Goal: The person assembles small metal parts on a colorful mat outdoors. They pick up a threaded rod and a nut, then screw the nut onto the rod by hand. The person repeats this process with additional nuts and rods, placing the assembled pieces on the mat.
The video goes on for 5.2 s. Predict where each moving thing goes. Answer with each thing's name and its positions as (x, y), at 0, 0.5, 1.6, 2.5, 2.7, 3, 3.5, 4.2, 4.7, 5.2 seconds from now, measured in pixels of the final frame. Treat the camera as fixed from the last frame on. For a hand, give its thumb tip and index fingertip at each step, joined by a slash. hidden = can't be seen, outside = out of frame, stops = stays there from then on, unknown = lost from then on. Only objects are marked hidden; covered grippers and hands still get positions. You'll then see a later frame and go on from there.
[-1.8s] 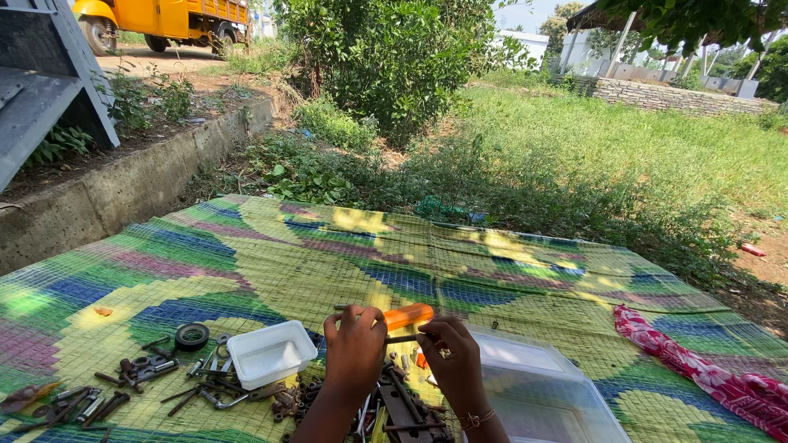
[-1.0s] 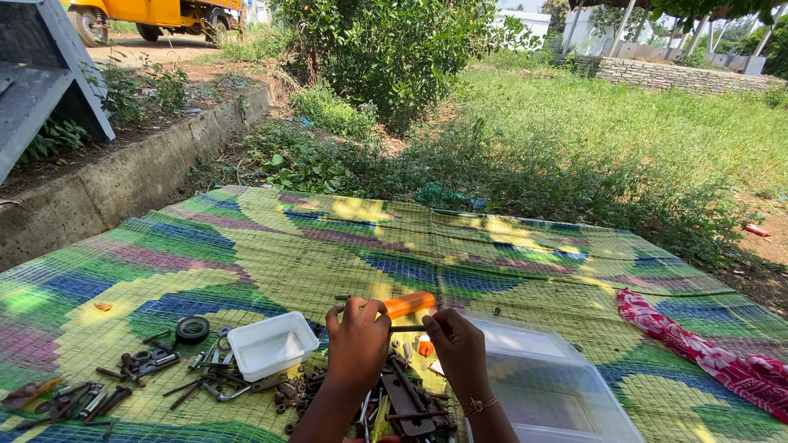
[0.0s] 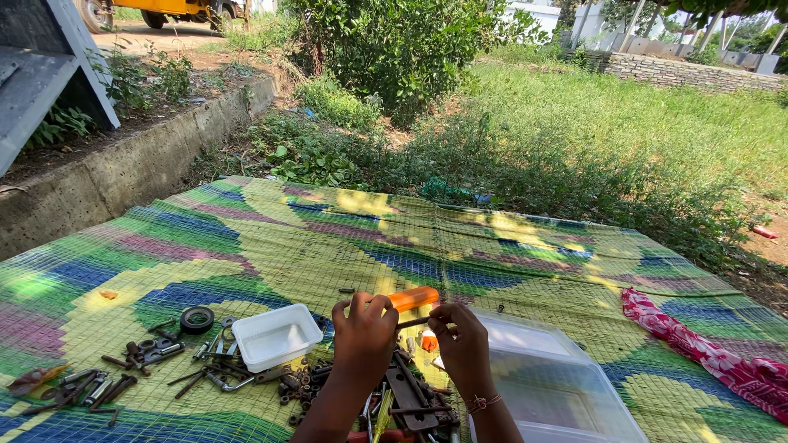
long thick threaded bolt: (400, 325) (432, 340) (416, 342) (406, 336) (403, 335) (409, 332) (406, 327) (410, 310) (389, 313) (397, 324)
left hand: (392, 327)/(391, 316) (437, 369)/(425, 355) (427, 349)/(419, 343) (415, 341)/(409, 342) (413, 339)/(404, 342) (417, 347)/(407, 345) (412, 340)/(404, 342) (417, 317)/(414, 315) (407, 319)/(401, 308) (414, 324)/(414, 313)

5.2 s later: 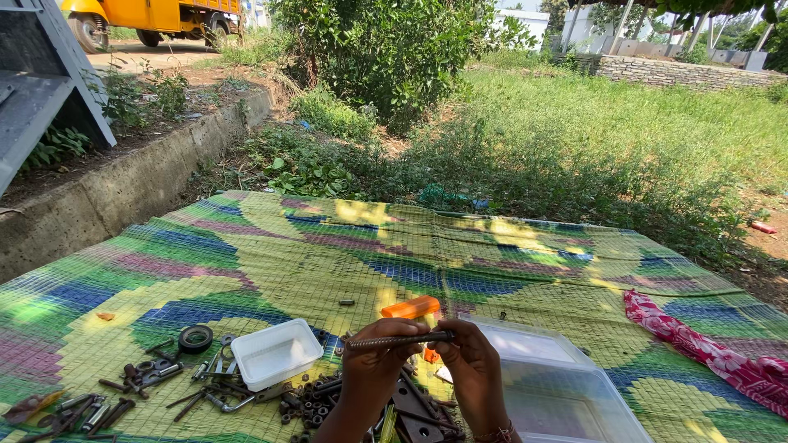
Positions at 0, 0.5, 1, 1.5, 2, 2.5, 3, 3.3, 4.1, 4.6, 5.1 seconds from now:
long thick threaded bolt: (399, 341) (400, 339) (403, 337) (418, 351) (472, 385) (472, 385) (448, 374) (392, 318) (299, 325) (300, 331) (299, 332)
left hand: (417, 341)/(416, 330) (417, 339)/(422, 324) (415, 333)/(423, 320) (418, 346)/(425, 331) (463, 383)/(457, 362) (460, 385)/(460, 365) (438, 349)/(459, 346) (389, 304)/(399, 293) (306, 316)/(305, 303) (305, 317)/(307, 314) (303, 318)/(306, 315)
right hand: (438, 343)/(440, 326) (438, 342)/(441, 322) (449, 338)/(460, 304) (458, 333)/(472, 323) (462, 334)/(475, 321) (465, 333)/(478, 321) (452, 331)/(452, 323) (445, 331)/(441, 320) (380, 394)/(378, 386) outside/(358, 417) (369, 400)/(363, 399)

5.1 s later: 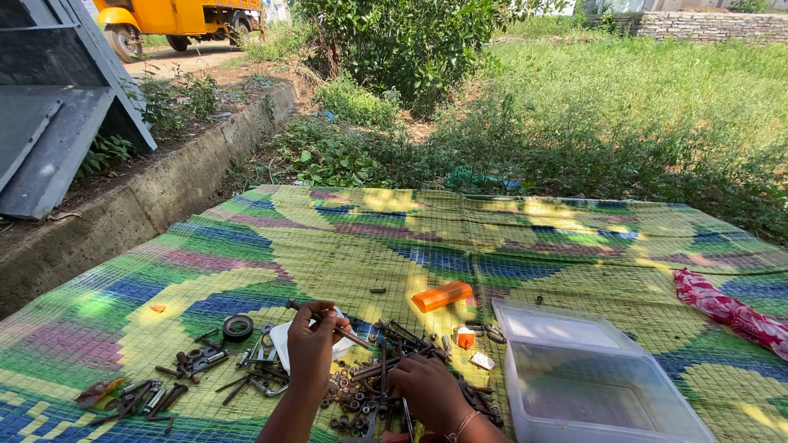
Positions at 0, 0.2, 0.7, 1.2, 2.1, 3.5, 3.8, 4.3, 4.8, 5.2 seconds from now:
long thick threaded bolt: (329, 325) (323, 324) (323, 322) (322, 320) (343, 322) hidden (376, 355) (366, 352) stops
long thin dark bolt: (408, 416) (413, 393) (421, 394) (429, 388) (452, 383) (459, 406) (455, 413) (453, 418) hidden hidden
left hand: (331, 311)/(334, 308) (324, 308)/(326, 306) (322, 308)/(324, 303) (323, 307)/(324, 302) (361, 324)/(369, 321) (397, 362)/(392, 355) (388, 373)/(389, 361) (387, 399)/(385, 396) (355, 378)/(365, 377) (354, 412)/(351, 394)
right hand: (399, 390)/(394, 388) (407, 369)/(412, 360) (424, 351)/(424, 357) (437, 341)/(427, 345) (463, 327)/(442, 332) (452, 335)/(444, 342) (442, 343)/(440, 348) (433, 353)/(436, 353) (423, 364)/(429, 369) (424, 366)/(431, 373)

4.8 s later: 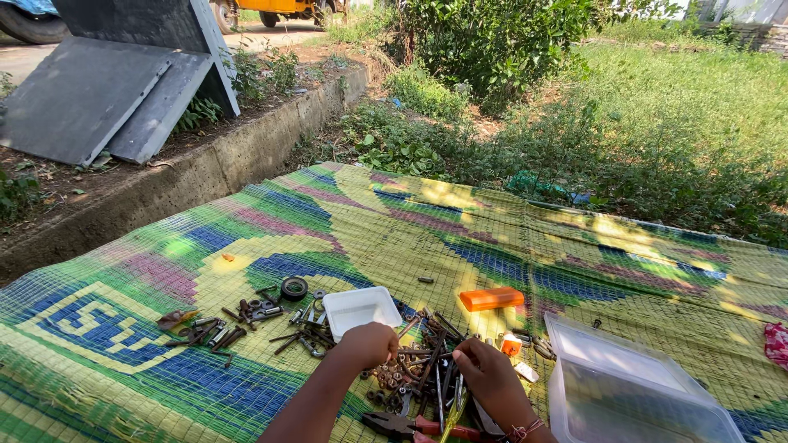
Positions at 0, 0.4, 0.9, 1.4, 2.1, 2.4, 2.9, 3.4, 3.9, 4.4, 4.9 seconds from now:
long thick threaded bolt: (401, 332) (403, 334) (422, 343) (424, 341) (435, 326) (440, 333) (426, 335) (427, 339) (428, 343) stops
small metal nut: hidden hidden hidden hidden (475, 332) (480, 330) (464, 332) (457, 341) (456, 343) (456, 345) (453, 349)
left hand: (386, 354)/(395, 354) (380, 386)/(379, 368) (437, 342)/(431, 346) (430, 321)/(446, 320) (429, 325)/(425, 306) (426, 341)/(420, 326) (429, 342)/(422, 336) (424, 345)/(421, 338) (426, 349)/(427, 340) (425, 354)/(431, 337) (423, 356)/(423, 350)
right hand: (456, 353)/(461, 360) (457, 355)/(461, 363) (434, 372)/(440, 348) (454, 345)/(461, 339) (480, 333)/(473, 327) (479, 330)/(478, 321) (465, 339)/(468, 328) (450, 350)/(454, 332) (453, 346)/(459, 340) (462, 339)/(464, 367) (445, 355)/(455, 345)

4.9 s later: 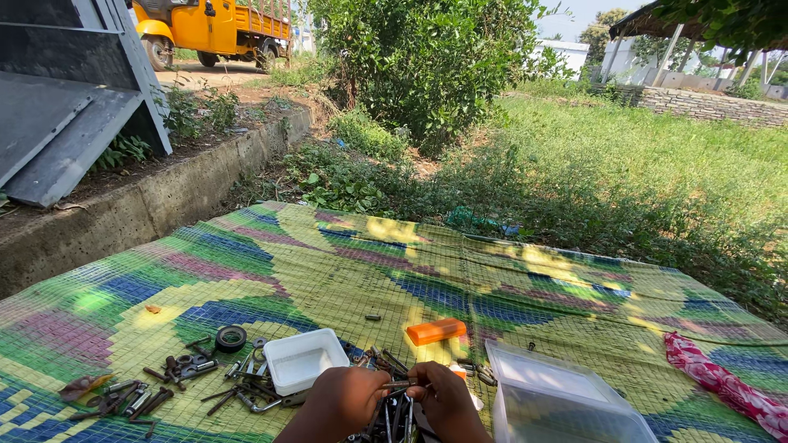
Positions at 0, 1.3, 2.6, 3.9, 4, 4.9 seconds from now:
right hand: (406, 391)/(416, 378) (411, 381)/(413, 365) (411, 376)/(415, 367) (404, 380)/(411, 357) (411, 383)/(409, 365) (412, 371)/(413, 372)

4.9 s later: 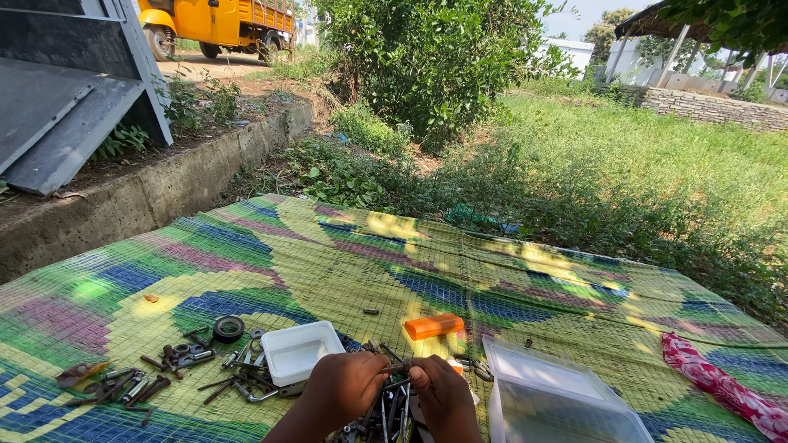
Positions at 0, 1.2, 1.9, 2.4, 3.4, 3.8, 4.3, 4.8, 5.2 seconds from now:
left hand: (386, 378)/(383, 369) (393, 398)/(385, 385) (400, 391)/(410, 366) (399, 393)/(409, 352) (402, 397)/(406, 344) (402, 390)/(416, 360) (401, 394)/(407, 357) (399, 400)/(400, 344) (400, 390)/(409, 361)
right hand: (412, 364)/(412, 366) (407, 373)/(417, 369) (403, 376)/(415, 372) stops

